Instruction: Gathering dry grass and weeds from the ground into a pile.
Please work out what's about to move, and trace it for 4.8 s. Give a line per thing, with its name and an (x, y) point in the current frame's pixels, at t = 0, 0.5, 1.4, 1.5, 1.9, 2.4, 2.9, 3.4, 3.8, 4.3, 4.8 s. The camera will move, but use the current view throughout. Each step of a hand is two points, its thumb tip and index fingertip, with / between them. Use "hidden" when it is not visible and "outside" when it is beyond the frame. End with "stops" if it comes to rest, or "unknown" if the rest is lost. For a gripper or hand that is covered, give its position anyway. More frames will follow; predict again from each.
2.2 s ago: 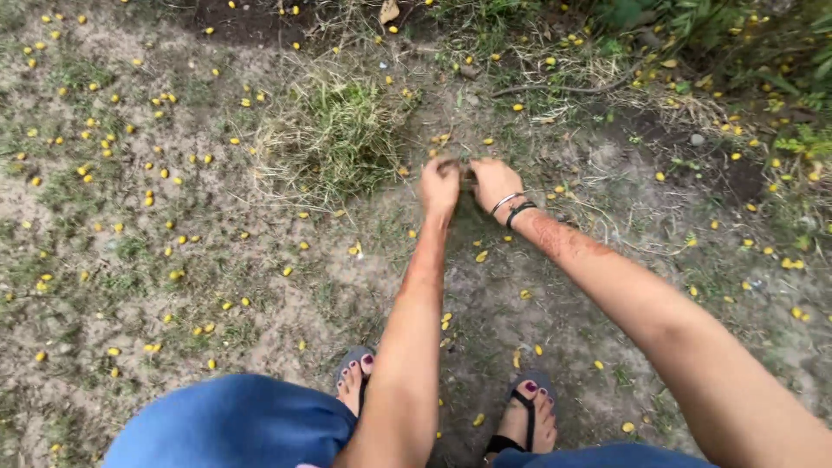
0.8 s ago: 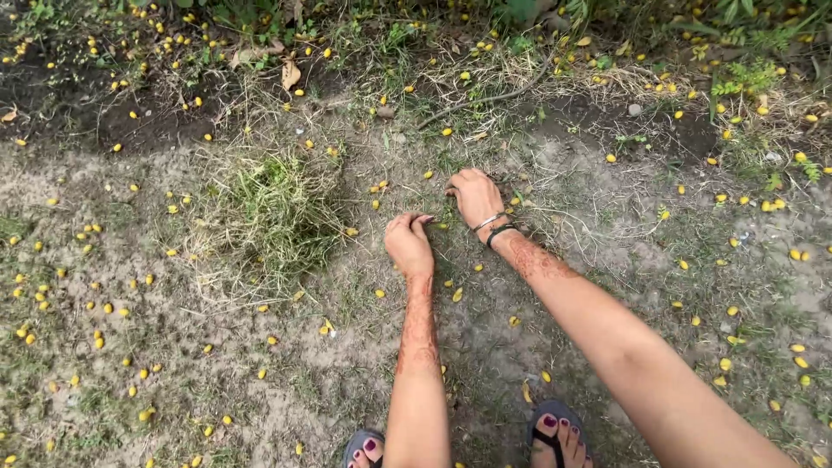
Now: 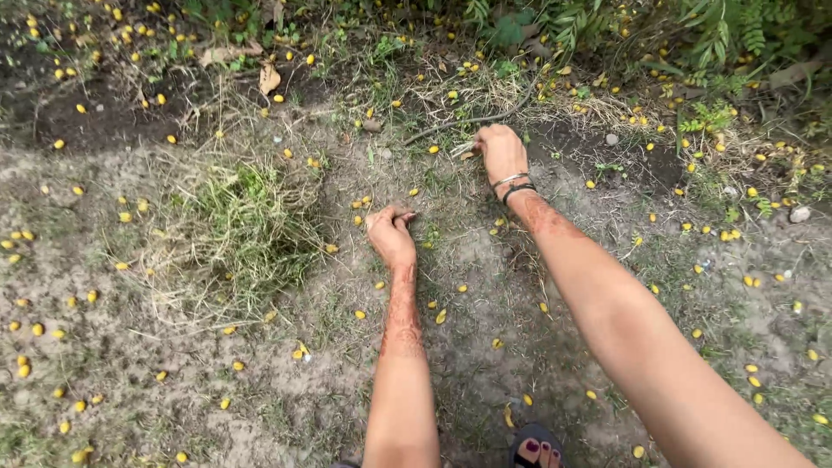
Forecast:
small bunch of pale dry stalks: (463, 149) (463, 226) (519, 256) (520, 257) (519, 263) (463, 247) (441, 217) (418, 217) (421, 223) (466, 153) (435, 160)
left hand: (399, 220)/(404, 212) (443, 242)/(448, 238) (468, 280)/(454, 256) (453, 277)/(450, 269) (414, 239)/(415, 236) (407, 262)/(404, 269) (386, 221)/(370, 220) (425, 175)/(410, 174) (410, 155)/(405, 158) (440, 189)/(437, 190) (450, 220)/(430, 209)
right hand: (480, 145)/(479, 144) (476, 225)/(475, 218) (523, 269)/(531, 255) (527, 263)/(529, 258) (519, 270)/(521, 258) (465, 256)/(472, 248) (446, 235)/(452, 221) (429, 219)/(435, 214) (426, 233)/(430, 228) (466, 155)/(485, 152) (452, 160)/(448, 155)

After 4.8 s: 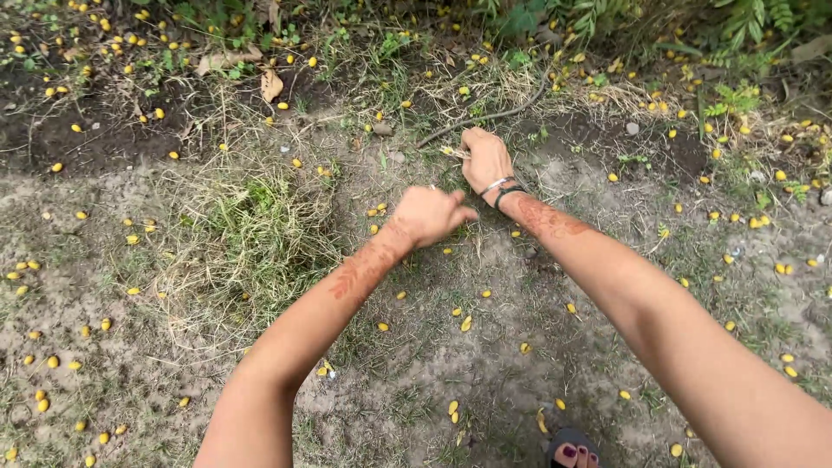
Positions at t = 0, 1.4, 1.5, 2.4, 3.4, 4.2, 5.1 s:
left hand: (476, 216)/(452, 205) (260, 164)/(251, 139) (338, 205)/(329, 193) (398, 246)/(369, 246) (426, 232)/(428, 230) (420, 167)/(417, 168) (461, 228)/(421, 233)
right hand: (472, 150)/(468, 146) (336, 192)/(319, 162) (392, 209)/(380, 198) (443, 246)/(430, 212) (466, 207)/(458, 206) (460, 187)/(459, 187) (470, 156)/(468, 156)

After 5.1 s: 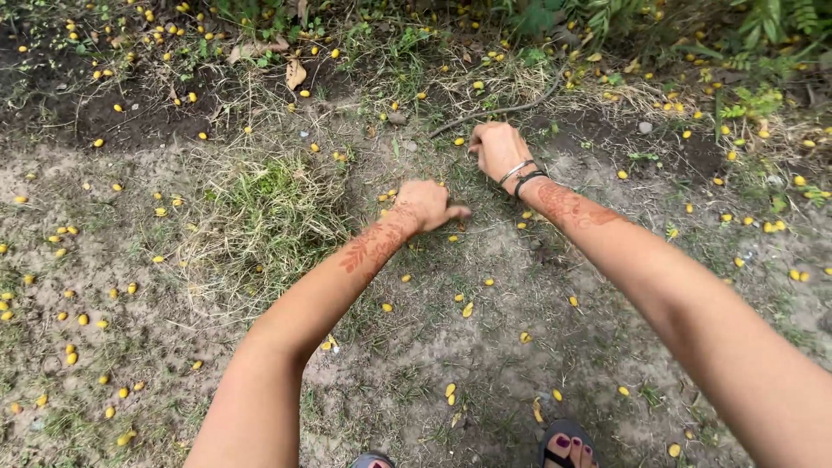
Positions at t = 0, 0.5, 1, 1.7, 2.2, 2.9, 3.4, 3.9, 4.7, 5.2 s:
left hand: (467, 215)/(428, 219) (439, 211)/(436, 209) (298, 178)/(289, 170) (384, 261)/(361, 246) (399, 256)/(398, 253) (367, 280)/(338, 295) (356, 291)/(354, 296) (356, 253)/(356, 267) (260, 196)/(255, 189) (490, 127)/(459, 114)
right hand: (479, 144)/(477, 145) (466, 177)/(466, 171) (330, 182)/(330, 176) (446, 238)/(439, 231) (440, 296)/(441, 279) (451, 275)/(445, 268) (423, 218)/(421, 207) (431, 249)/(415, 240) (279, 201)/(238, 178) (531, 234)/(529, 214)

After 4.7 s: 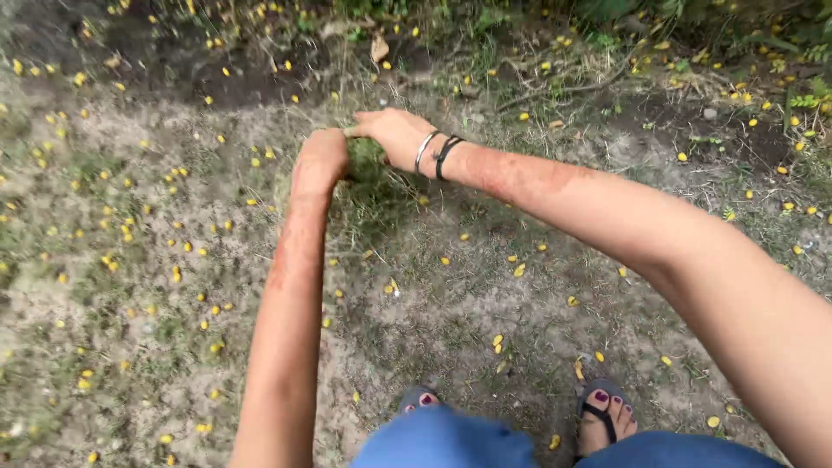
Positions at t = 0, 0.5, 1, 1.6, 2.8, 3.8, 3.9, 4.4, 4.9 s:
left hand: (345, 158)/(340, 152) (563, 106)/(533, 94) (569, 115)/(569, 134) (600, 126)/(602, 122) (659, 154)/(649, 135) (575, 118)/(542, 126) (549, 120)/(542, 124) (533, 93)/(532, 94) (533, 158)/(525, 168)
right hand: (375, 154)/(347, 130) (592, 208)/(591, 190) (695, 188)/(695, 181) (720, 129)/(714, 128) (693, 163)/(710, 147) (630, 148)/(634, 142) (609, 147)/(623, 128) (573, 146)/(576, 145) (593, 157)/(600, 141)

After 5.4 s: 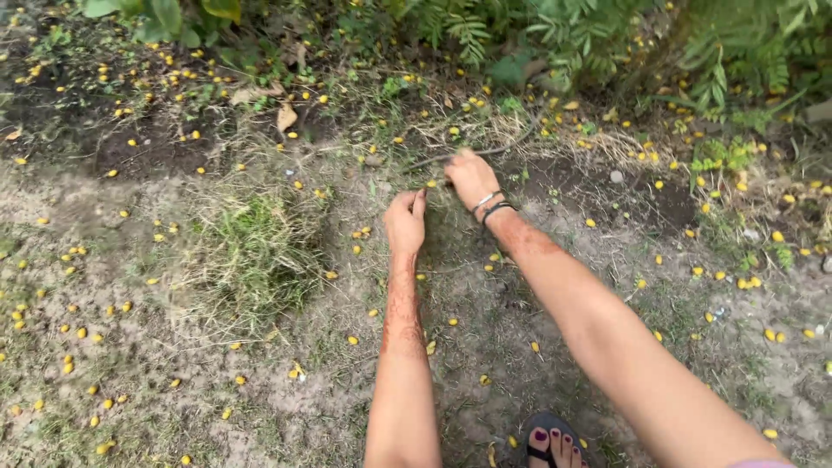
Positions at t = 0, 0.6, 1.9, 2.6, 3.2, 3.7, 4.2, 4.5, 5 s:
long curved stick: (481, 152) (442, 129) stops
small tuft of green grass: hidden hidden (454, 169) (446, 201) (446, 178) (433, 183) (418, 187) (295, 185) (253, 186)
left hand: (422, 194)/(419, 195) (442, 216)/(426, 225) (400, 176)/(408, 167) (432, 199)/(428, 211) (415, 178)/(417, 168) (405, 180)/(405, 177) (399, 199)/(398, 199) (274, 198)/(278, 196) (203, 222)/(204, 216)
right hand: (452, 175)/(450, 174) (461, 173)/(463, 169) (467, 163)/(460, 164) (449, 202)/(456, 201) (453, 178)/(451, 173) (429, 190)/(452, 177) (424, 185)/(435, 192) (303, 186)/(314, 185) (262, 192)/(263, 167)

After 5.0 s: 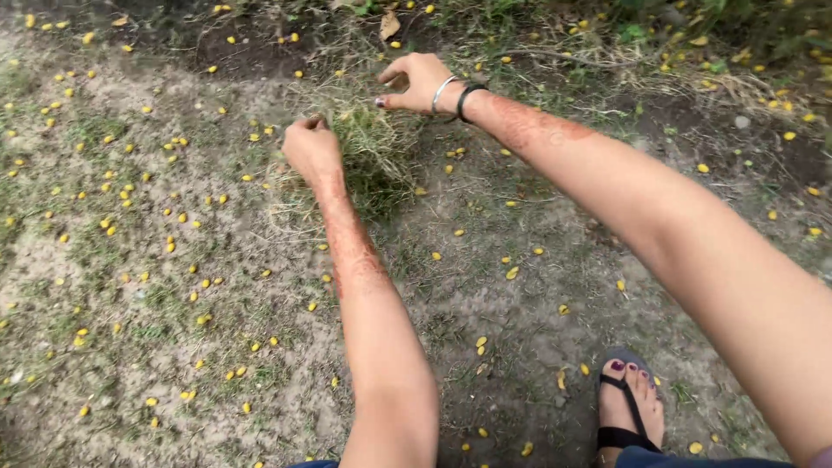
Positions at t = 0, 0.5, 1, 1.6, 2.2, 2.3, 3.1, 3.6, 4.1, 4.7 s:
left hand: (321, 129)/(321, 123) (510, 179)/(476, 171) (479, 189)/(475, 194) (492, 180)/(483, 169) (473, 172)/(475, 165) (466, 154)/(468, 150) (420, 129)/(431, 124) (527, 190)/(499, 189) (528, 186)/(517, 167) (567, 156)/(574, 142)
right hand: (383, 103)/(385, 77) (538, 175)/(538, 151) (538, 194)/(531, 179) (538, 172)/(537, 136) (531, 180)/(532, 176) (526, 173)/(530, 167) (464, 123)/(467, 114) (543, 188)/(544, 160) (541, 177)/(539, 161) (595, 169)/(596, 145)

